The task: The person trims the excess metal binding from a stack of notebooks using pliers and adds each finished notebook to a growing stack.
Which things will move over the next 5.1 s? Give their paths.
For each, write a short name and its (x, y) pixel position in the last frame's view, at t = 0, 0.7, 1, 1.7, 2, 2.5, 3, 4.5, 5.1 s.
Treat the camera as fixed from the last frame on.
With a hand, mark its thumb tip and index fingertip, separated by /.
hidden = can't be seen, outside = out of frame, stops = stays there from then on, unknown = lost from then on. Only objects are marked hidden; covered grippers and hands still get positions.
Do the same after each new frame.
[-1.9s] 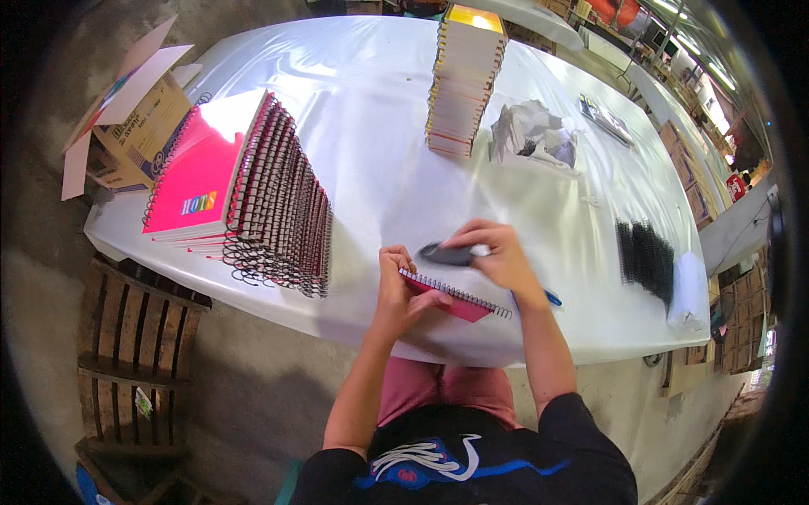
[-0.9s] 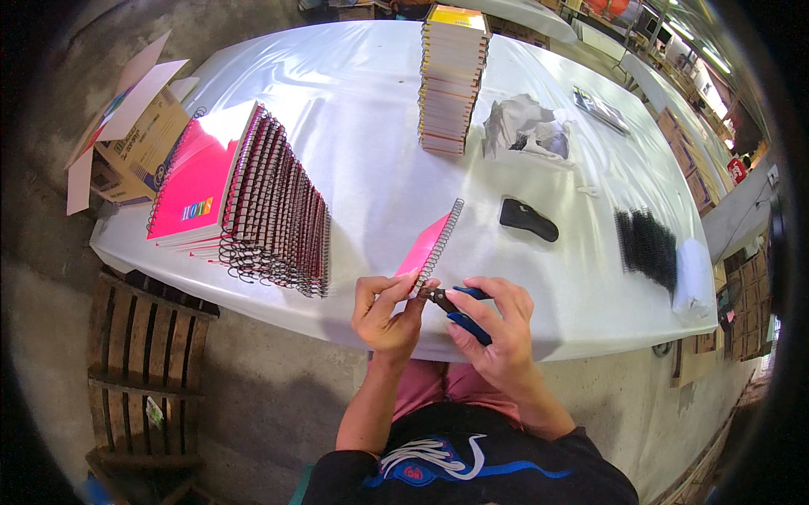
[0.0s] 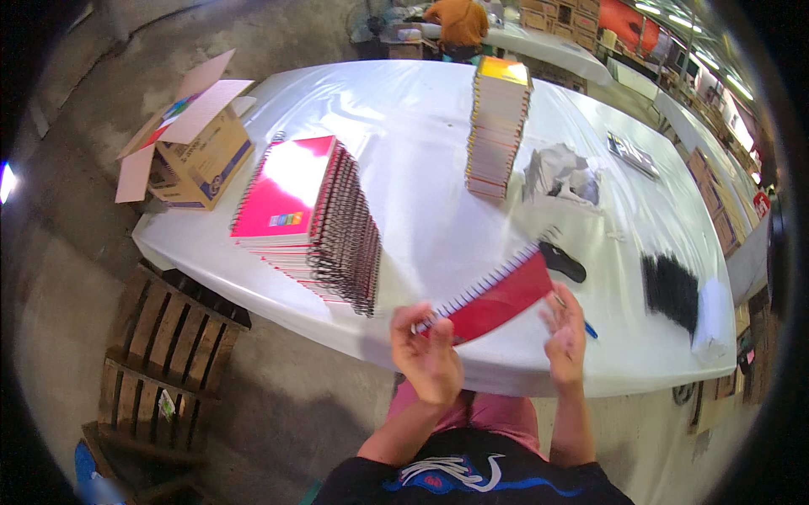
pink spiral notebook: (493, 298) (315, 160) (304, 185) (295, 183) (293, 183) (304, 186) (280, 206) (250, 220) (248, 216)
stack of pink spiral notebooks: (316, 230) (316, 230) (316, 230) (317, 227) (314, 227) (329, 228) (326, 246) (317, 273) (316, 275)
left hand: (445, 323)/(421, 308) (220, 249)/(219, 206) (249, 235)/(245, 193) (239, 242)/(257, 192) (230, 236)/(251, 194) (350, 313)/(324, 290) (328, 320)/(319, 313) (281, 272)/(299, 262) (266, 268)/(288, 258)
right hand: (542, 342)/(560, 287) (269, 116)/(221, 98) (361, 61)/(342, 38) (359, 108)/(323, 139) (349, 112)/(322, 139) (390, 259)/(381, 232) (392, 279)/(391, 264) (413, 265)/(399, 270) (395, 295)/(414, 264)

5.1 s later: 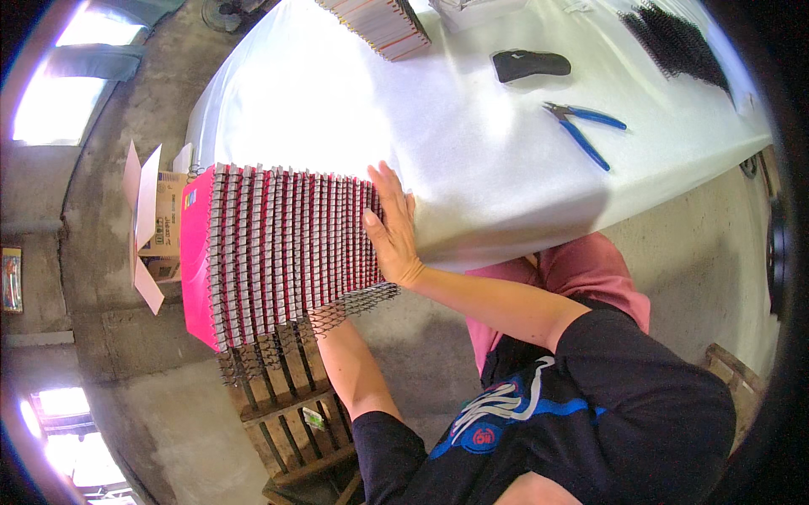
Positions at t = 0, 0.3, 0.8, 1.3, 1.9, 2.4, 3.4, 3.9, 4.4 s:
stack of pink spiral notebooks: (288, 249) (286, 247) (291, 239) (298, 245) (282, 273) stops
blue-handled pliers: (580, 126) (580, 126) (580, 126) (580, 126) (579, 124) (555, 147) (416, 284) (413, 282) (419, 278)
left hand: (273, 264)/(289, 240) (268, 265)/(286, 239) (292, 311)/(301, 281) (341, 279)/(338, 261) (393, 286)/(374, 279) (389, 276)/(386, 278) (384, 284)/(387, 285) stops
right hand: (365, 214)/(372, 169) (366, 209)/(373, 170) (418, 210)/(379, 176) (406, 245)/(390, 187) (582, 148)/(587, 95) (563, 164)/(559, 114) (438, 288)/(426, 264) (439, 282)/(424, 261) (447, 274)/(428, 257)

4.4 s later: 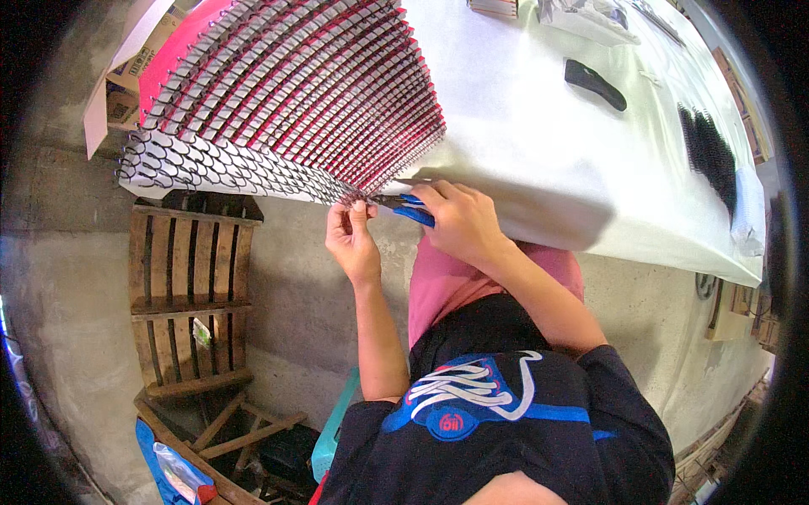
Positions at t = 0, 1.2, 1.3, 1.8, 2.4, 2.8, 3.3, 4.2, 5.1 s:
blue-handled pliers: (404, 206) (404, 201) (407, 201) (400, 205) (404, 198) (399, 204) (398, 197) (401, 196) (389, 200)
bunch of black wire clippings: hidden hidden hidden hidden (357, 223) (344, 223) (339, 224) (350, 219) (334, 222)
left hand: (358, 200)/(361, 200) (361, 207)/(356, 200) (361, 207)/(357, 200) (359, 208)/(357, 199) (338, 208)/(349, 198) (351, 201)/(350, 201) (348, 200)/(350, 207) (322, 215)/(331, 201) (340, 198)/(339, 194)
right hand: (428, 217)/(419, 190) (428, 214)/(415, 174) (425, 213)/(414, 175) (417, 219)/(411, 188) (419, 214)/(412, 173) (416, 218)/(407, 183) (422, 215)/(409, 170) (420, 212)/(408, 166) (412, 216)/(394, 168)

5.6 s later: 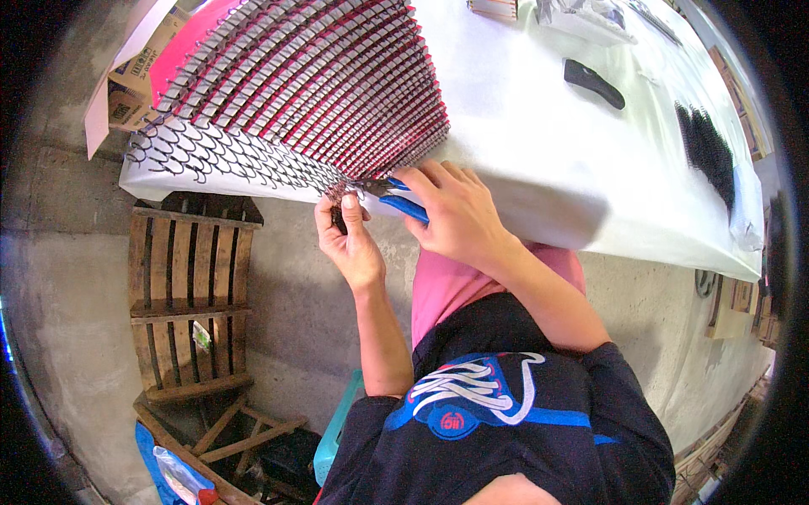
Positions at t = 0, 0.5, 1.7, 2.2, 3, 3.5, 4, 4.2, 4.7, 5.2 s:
blue-handled pliers: (394, 196) (398, 187) (391, 189) (391, 191) (386, 185) (400, 181) (388, 180) (385, 180) (393, 179) (384, 174)
bunch of black wire clippings: (339, 218) (342, 215) (327, 215) (327, 217) (317, 212) (314, 211) (315, 214) (315, 214) (335, 213) (301, 213)
left hand: (345, 197)/(344, 192) (322, 213)/(329, 190) (339, 193)/(335, 183) (327, 195)/(328, 182) (321, 187)/(328, 184) (323, 183)/(328, 178) (326, 189)/(327, 181) (326, 187)/(328, 179) (311, 203)/(321, 183) (313, 185)/(308, 169)
right hand: (415, 213)/(399, 172) (416, 206)/(405, 157) (414, 209)/(397, 157) (414, 213)/(394, 168) (415, 206)/(394, 151) (424, 202)/(402, 149) (417, 202)/(394, 146) (413, 202)/(392, 150) (410, 196)/(397, 151) (411, 192)/(389, 140)

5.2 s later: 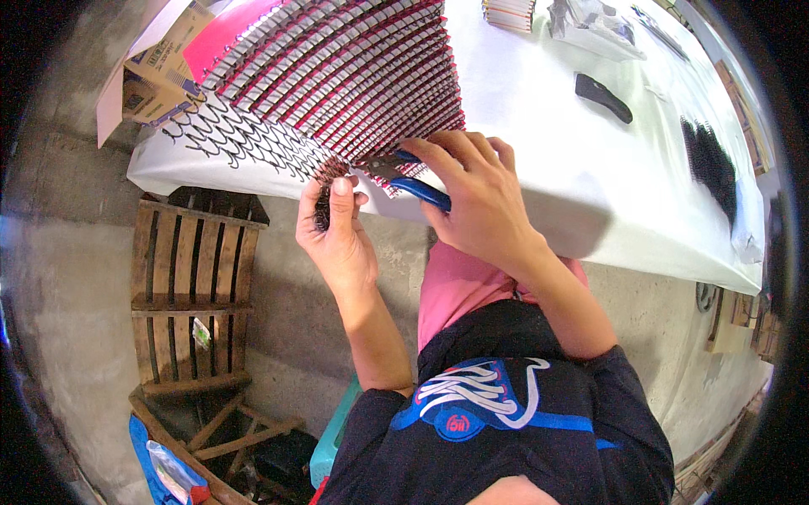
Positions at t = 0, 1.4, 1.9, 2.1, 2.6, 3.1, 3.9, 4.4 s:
blue-handled pliers: (406, 175) (406, 176) (394, 169) (391, 171) (460, 177) (606, 280) (546, 227) (526, 229)
bunch of black wire clippings: (322, 210) (346, 205) (299, 213) (302, 209) (329, 233) (599, 42) hidden hidden
left hand: (336, 182)/(331, 166) (321, 191)/(326, 169) (315, 183)/(311, 160) (320, 172)/(323, 164) (349, 205)/(355, 196) (610, 33)/(615, 38) (570, 244)/(575, 220) (313, 201)/(286, 186)
right hand: (431, 195)/(414, 142) (435, 195)/(413, 143) (420, 191)/(405, 136) (415, 195)/(407, 146) (471, 194)/(461, 149) (595, 285)/(600, 253) (537, 222)/(540, 198) (519, 246)/(504, 218)

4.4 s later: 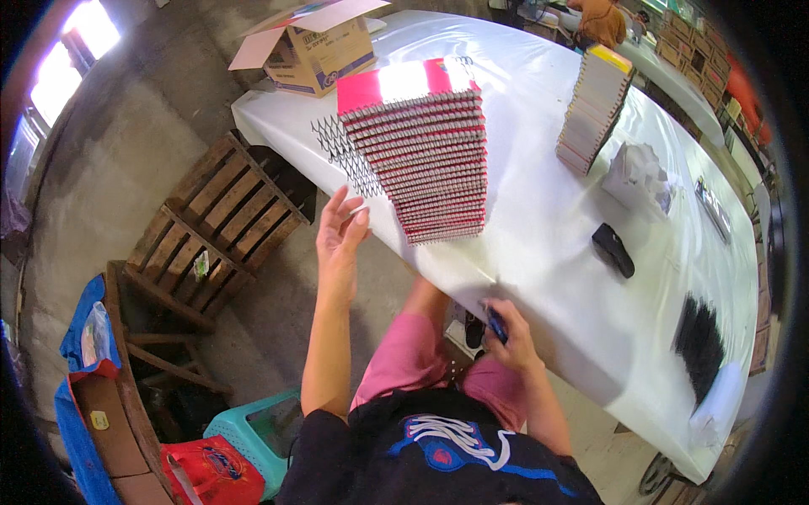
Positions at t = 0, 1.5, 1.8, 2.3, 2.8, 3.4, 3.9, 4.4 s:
blue-handled pliers: (496, 323) (417, 221) (418, 224) (421, 217) (417, 222) (421, 212) (417, 214) (415, 207)
left hand: (359, 211)/(348, 194) (375, 196)/(373, 189) (374, 198)/(372, 190) (372, 200)/(374, 188) (375, 210)/(371, 198) (323, 186)/(362, 187) (368, 175)/(372, 176) (359, 181)/(365, 181)
right hand: (484, 334)/(483, 305) (426, 245)/(433, 203) (428, 246)/(433, 210) (427, 242)/(437, 196) (430, 248)/(431, 204) (426, 237)/(437, 189) (433, 239)/(434, 196) (421, 232)/(431, 183)

